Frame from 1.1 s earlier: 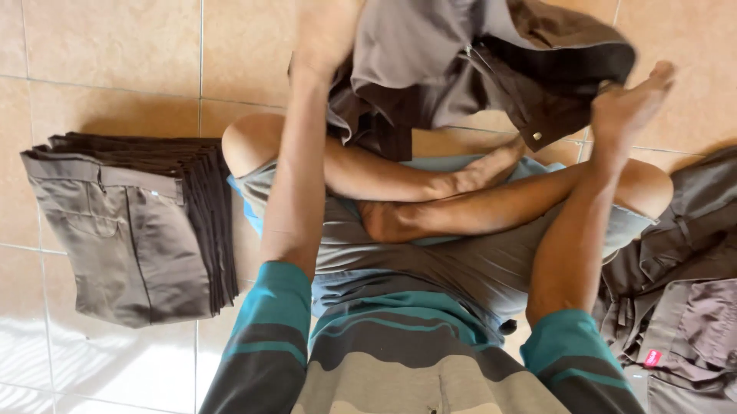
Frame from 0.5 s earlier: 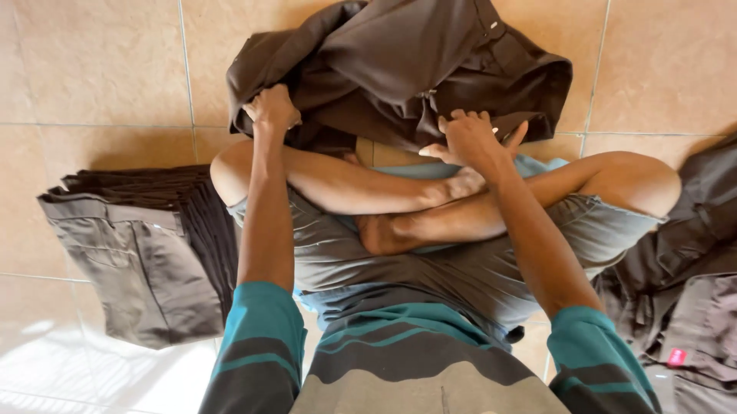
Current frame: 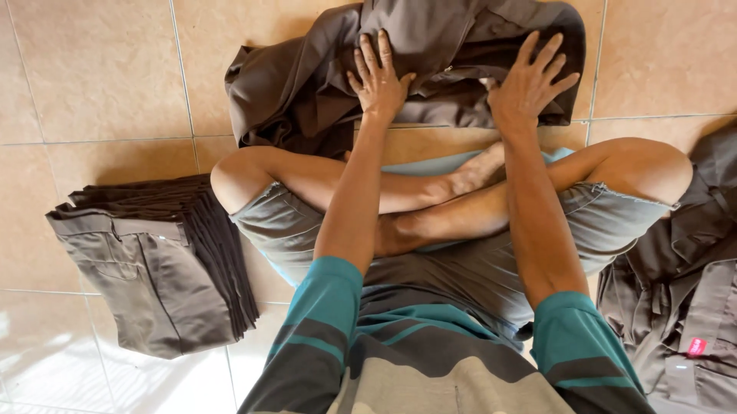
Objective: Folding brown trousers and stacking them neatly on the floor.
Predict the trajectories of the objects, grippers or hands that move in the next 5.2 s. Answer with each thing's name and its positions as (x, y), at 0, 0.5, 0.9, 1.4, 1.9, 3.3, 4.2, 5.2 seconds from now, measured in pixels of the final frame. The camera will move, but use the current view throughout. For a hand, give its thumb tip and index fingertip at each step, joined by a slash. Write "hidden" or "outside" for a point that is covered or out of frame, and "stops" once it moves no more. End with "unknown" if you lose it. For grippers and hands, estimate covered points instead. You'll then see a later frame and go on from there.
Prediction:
brown trousers: (409, 63) (361, 81) (366, 102) (367, 103) (353, 112) (361, 133) (364, 126) (343, 138)
left hand: (415, 76)/(380, 34) (348, 94)/(335, 53) (338, 135)/(353, 95) (341, 149)/(372, 119) (395, 181)/(367, 119) (254, 117)/(255, 129) (427, 170)/(428, 138) (392, 181)/(406, 160)
right hand: (490, 83)/(538, 33) (414, 159)/(404, 151) (441, 94)/(438, 99) (445, 104)/(455, 77) (408, 170)/(414, 170) (432, 210)/(420, 171) (443, 188)/(443, 185) (430, 194)/(427, 188)

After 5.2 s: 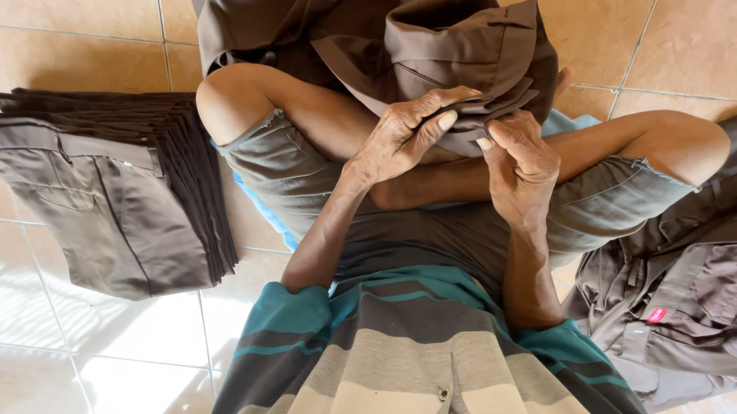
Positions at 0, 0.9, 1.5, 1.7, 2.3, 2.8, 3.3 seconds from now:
brown trousers: (397, 52) (390, 21) outside outside outside outside outside
left hand: (455, 113)/(476, 88) (548, 63)/(561, 33) outside outside outside (251, 8)/(241, 7) (206, 6)/(191, 1)
right hand: (484, 136)/(482, 129) (294, 59)/(295, 19) (538, 21)/outside (391, 77)/(394, 41) (575, 34)/(608, 26) (518, 28)/(503, 4) outside

